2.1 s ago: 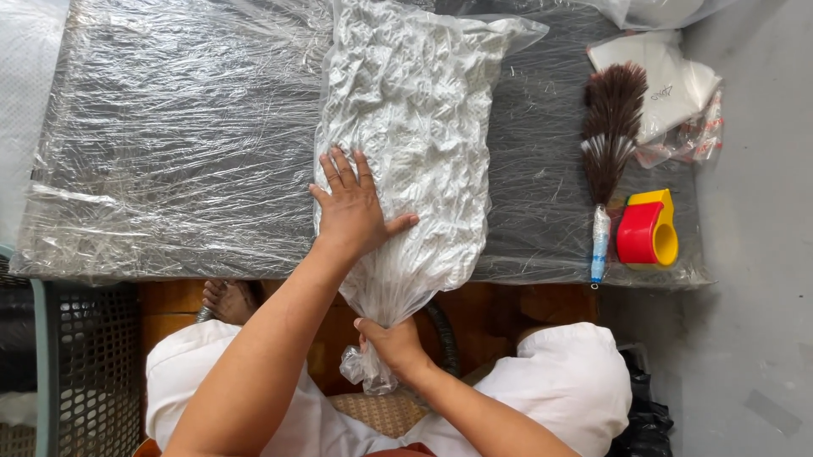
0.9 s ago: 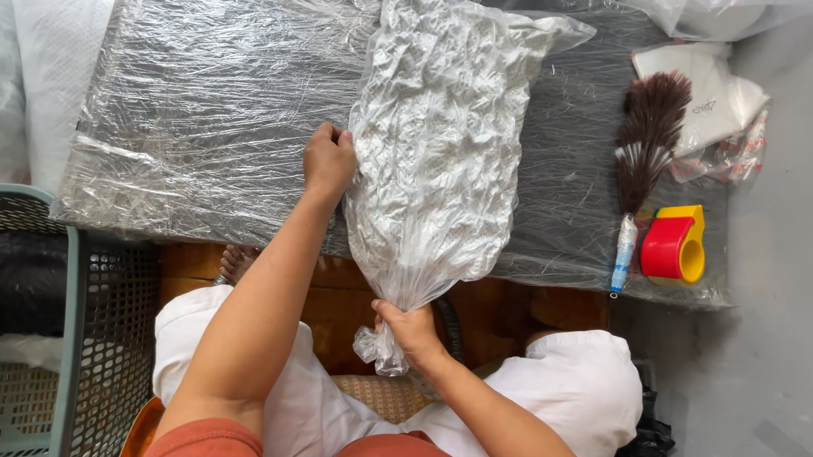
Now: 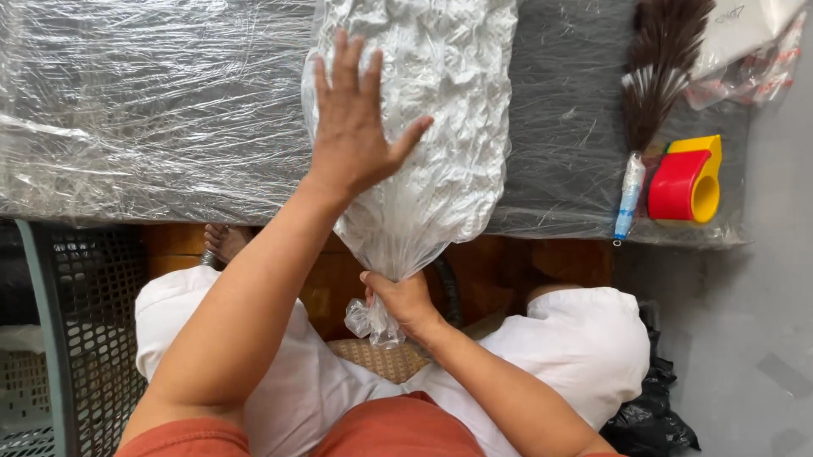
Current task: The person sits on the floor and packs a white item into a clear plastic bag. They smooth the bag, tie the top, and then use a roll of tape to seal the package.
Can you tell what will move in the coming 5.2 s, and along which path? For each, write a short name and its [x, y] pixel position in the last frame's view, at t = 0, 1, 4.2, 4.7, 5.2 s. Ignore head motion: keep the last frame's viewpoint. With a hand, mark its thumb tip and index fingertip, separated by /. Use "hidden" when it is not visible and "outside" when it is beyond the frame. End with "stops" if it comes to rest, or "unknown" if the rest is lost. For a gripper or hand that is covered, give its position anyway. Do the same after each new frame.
white pillow in clear plastic bag: [417, 108] [415, 103] [423, 117] [423, 133] [427, 118]
vacuum hose with gray nozzle: [451, 298] [462, 300] [462, 309] [450, 396] [447, 377]
left hand: [421, 115]/[371, 47] [516, 227]/[509, 158] [444, 73]/outside [398, 174]/[351, 178] [404, 165]/[367, 174]
right hand: [370, 278]/[369, 278] [366, 276]/[368, 284] [372, 287]/[371, 289] [386, 301]/[395, 321] [389, 287]/[400, 305]

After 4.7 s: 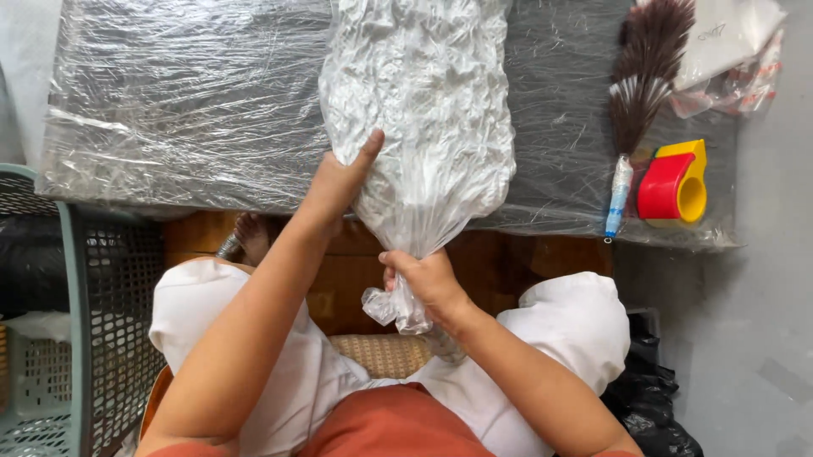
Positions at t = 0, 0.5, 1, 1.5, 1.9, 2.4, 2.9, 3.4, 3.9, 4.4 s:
white pillow in clear plastic bag: [419, 102] [423, 89] [427, 86] [424, 81] [425, 81] [426, 78] [425, 80] [424, 79] [423, 79] [425, 70]
vacuum hose with gray nozzle: [441, 343] [439, 326] [436, 328] [436, 327] [437, 329] [437, 325] [438, 326] [438, 326] [438, 326] [433, 320]
left hand: [396, 134]/[359, 151] [402, 129]/[373, 146] [406, 137]/[373, 144] [404, 132]/[371, 146] [403, 130]/[371, 147] [404, 131]/[371, 147] [403, 132]/[370, 146] [401, 132]/[368, 147] [386, 127]/[366, 145] [496, 171]/[470, 108]
right hand: [384, 254]/[392, 272] [388, 243]/[397, 258] [389, 239]/[396, 255] [385, 239]/[392, 254] [386, 242]/[392, 255] [386, 240]/[392, 254] [386, 242]/[391, 251] [385, 242]/[389, 252] [384, 241]/[389, 252] [378, 242]/[382, 255]

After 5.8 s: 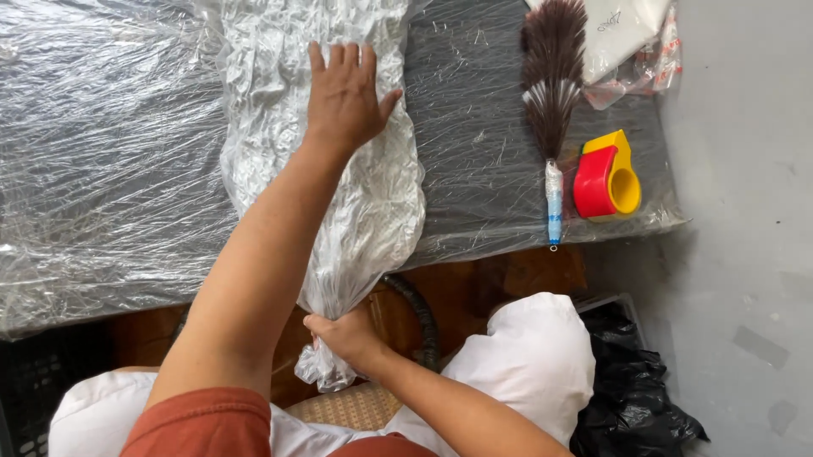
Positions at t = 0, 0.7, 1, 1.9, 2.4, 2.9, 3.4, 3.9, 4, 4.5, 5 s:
white pillow in clear plastic bag: [343, 146] [334, 136] [333, 133] [314, 130] stops
vacuum hose with gray nozzle: [427, 333] [430, 341] [431, 338] [390, 394] [391, 386] stops
right hand: [313, 321]/[312, 328] [318, 328]/[320, 332] [318, 326]/[318, 325] [310, 309]/[321, 322] [315, 305]/[325, 318] stops

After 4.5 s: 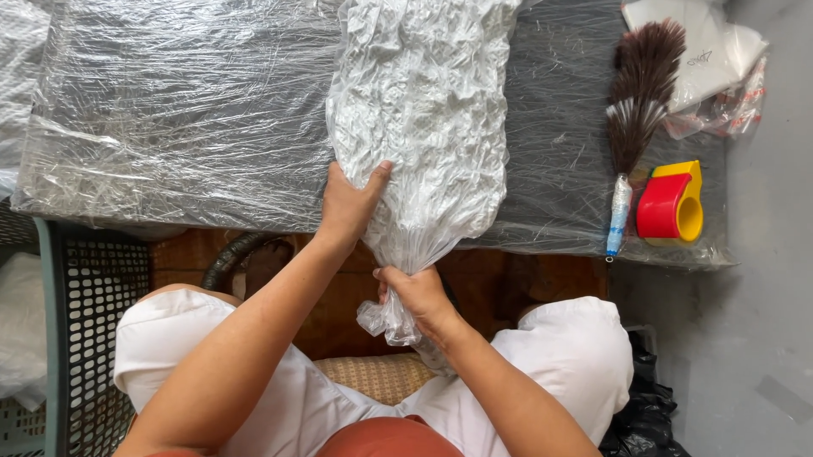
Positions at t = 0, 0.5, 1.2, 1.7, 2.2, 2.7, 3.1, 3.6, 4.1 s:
white pillow in clear plastic bag: [419, 108] [419, 109] [418, 106] [418, 107] [422, 108] [453, 100] [469, 112] [472, 103] [467, 90]
vacuum hose with gray nozzle: [434, 357] [435, 357] [434, 356] [432, 356] [437, 361] [440, 367] [431, 387] [435, 406] [409, 347]
left hand: [397, 160]/[363, 172] [398, 161]/[363, 171] [398, 161]/[364, 173] [398, 161]/[364, 172] [385, 160]/[363, 169] [385, 276]/[411, 273] [385, 325]/[412, 285] [459, 346]/[445, 377] [438, 342]/[396, 298]
right hand: [377, 269]/[385, 282] [378, 268]/[385, 283] [378, 269]/[385, 284] [377, 269]/[385, 282] [382, 267]/[392, 283] [408, 246]/[413, 274] [405, 246]/[399, 268] [407, 233]/[404, 256] [413, 204]/[411, 229]

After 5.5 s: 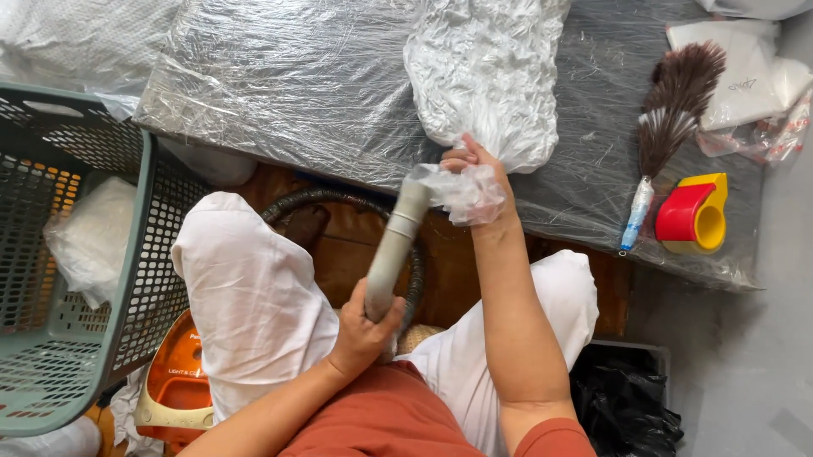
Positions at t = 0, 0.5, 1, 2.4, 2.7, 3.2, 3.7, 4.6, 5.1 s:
white pillow in clear plastic bag: [485, 66] [485, 69] [479, 72] [476, 115] [446, 126] [476, 111] [484, 87] [490, 90] [496, 98]
vacuum hose with gray nozzle: [387, 267] [349, 277] [346, 204] [532, 256] stops
left hand: [402, 305]/[390, 275] [296, 245]/[324, 247] [394, 200]/[409, 206] [362, 264]/[359, 246] [195, 362]/[170, 366] [234, 423]/[210, 430] [222, 361]/[198, 385] [459, 104]/[444, 98] [536, 204]/[545, 154]
right hand: [465, 135]/[477, 156] [452, 165]/[477, 183] [449, 178]/[467, 192] [450, 199]/[452, 206] [443, 190]/[442, 200] [450, 195]/[447, 200] [451, 202]/[447, 199] [461, 220]/[464, 205] [455, 216]/[457, 228]

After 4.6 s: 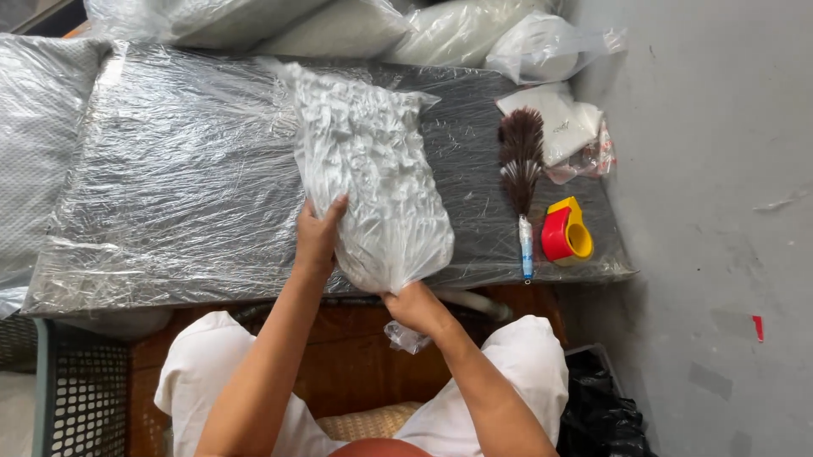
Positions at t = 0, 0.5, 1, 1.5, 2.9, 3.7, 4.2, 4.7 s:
white pillow in clear plastic bag: [372, 180] [379, 182] [379, 188] [368, 153] [375, 194] [376, 184] [377, 188] [376, 191]
left hand: [349, 199]/[334, 195] [442, 261]/[434, 217] [326, 225]/[308, 238] [394, 214]/[350, 177] [347, 227]/[331, 239] [382, 288]/[378, 298] [384, 302]/[380, 303] [387, 307]/[386, 304]
right hand: [384, 298]/[382, 281] [377, 293]/[383, 302] [370, 296]/[376, 304] [359, 302]/[365, 313] [353, 297]/[367, 310] [366, 307]/[373, 310] [380, 313]/[384, 305] [373, 328]/[375, 324]

